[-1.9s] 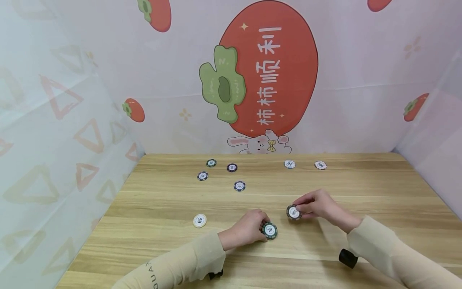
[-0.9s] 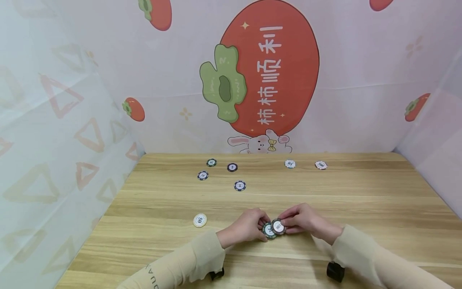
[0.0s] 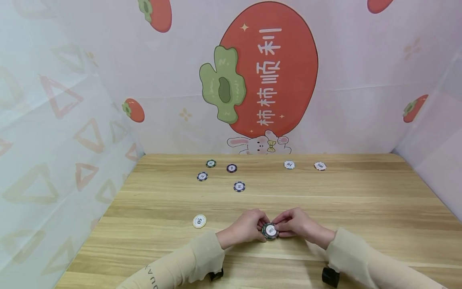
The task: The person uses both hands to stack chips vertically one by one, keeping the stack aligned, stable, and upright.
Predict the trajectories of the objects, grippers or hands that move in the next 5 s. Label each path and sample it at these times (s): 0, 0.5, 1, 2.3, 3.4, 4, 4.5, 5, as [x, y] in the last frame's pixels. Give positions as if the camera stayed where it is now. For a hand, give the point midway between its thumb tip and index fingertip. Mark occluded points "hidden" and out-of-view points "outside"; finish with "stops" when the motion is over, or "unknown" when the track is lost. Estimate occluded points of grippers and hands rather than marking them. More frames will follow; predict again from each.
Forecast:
right hand: [271, 228] [270, 228] [270, 228] [294, 189] [310, 167] [312, 167] [315, 169] [315, 169]

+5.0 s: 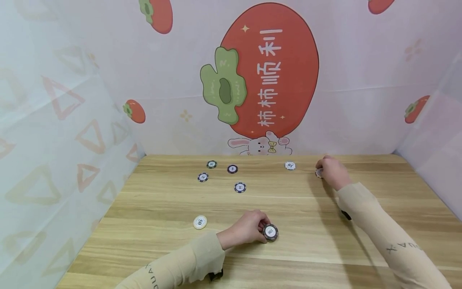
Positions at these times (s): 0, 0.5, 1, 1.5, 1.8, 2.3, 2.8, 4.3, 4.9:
white 500 poker chip: [320, 173] [317, 176] [311, 184] [304, 193] [303, 196] [299, 202] [293, 208] [277, 228] [273, 230]
right hand: [316, 170] [314, 174] [307, 181] [301, 189] [300, 191] [298, 197] [292, 204] [276, 224] [273, 227]

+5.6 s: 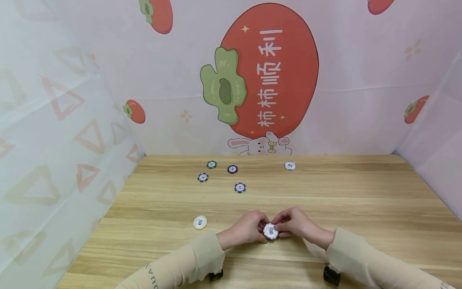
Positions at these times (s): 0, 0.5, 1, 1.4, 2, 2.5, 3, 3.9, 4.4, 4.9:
white 10 poker chip: [290, 165] [290, 165] [290, 165] [290, 165] [290, 165] [290, 165] [289, 166] [289, 173] [290, 175] [291, 178]

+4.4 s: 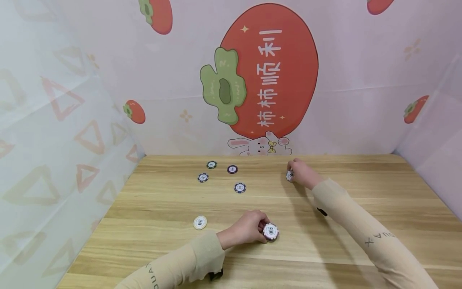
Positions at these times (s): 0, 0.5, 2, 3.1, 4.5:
white 10 poker chip: [290, 175] [291, 178] [282, 205] [276, 225] [270, 231]
right hand: [287, 176] [287, 175] [279, 201] [274, 222] [269, 227]

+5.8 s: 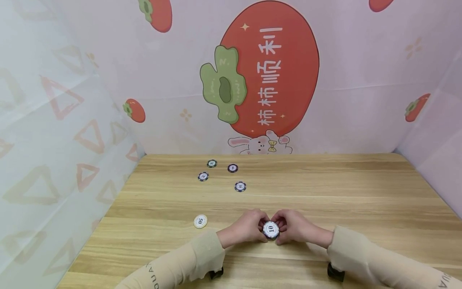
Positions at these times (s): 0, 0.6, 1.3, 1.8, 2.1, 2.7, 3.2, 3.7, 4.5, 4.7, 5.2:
cream 50 poker chip: [201, 221] [201, 221] [201, 221] [201, 221] [201, 221] [201, 221] [201, 221] [201, 221] [206, 227] [209, 227] [221, 227]
left hand: [266, 236] [253, 226] [223, 210] [206, 215] [202, 219] [199, 223] [198, 224] [198, 223] [204, 224] [208, 226] [218, 226]

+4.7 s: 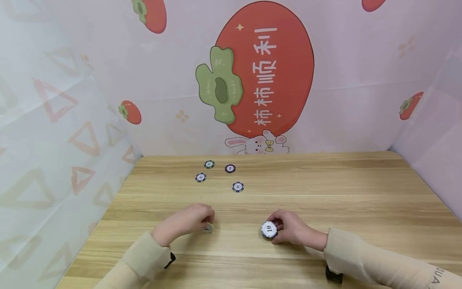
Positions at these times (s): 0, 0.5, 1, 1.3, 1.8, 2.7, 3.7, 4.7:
cream 50 poker chip: [207, 228] [218, 228] [230, 227] [236, 229] [245, 229] [260, 225] [267, 227] [269, 228]
left hand: [206, 227] [215, 227] [228, 226] [235, 228] [244, 228] [255, 223] [260, 225] [263, 225]

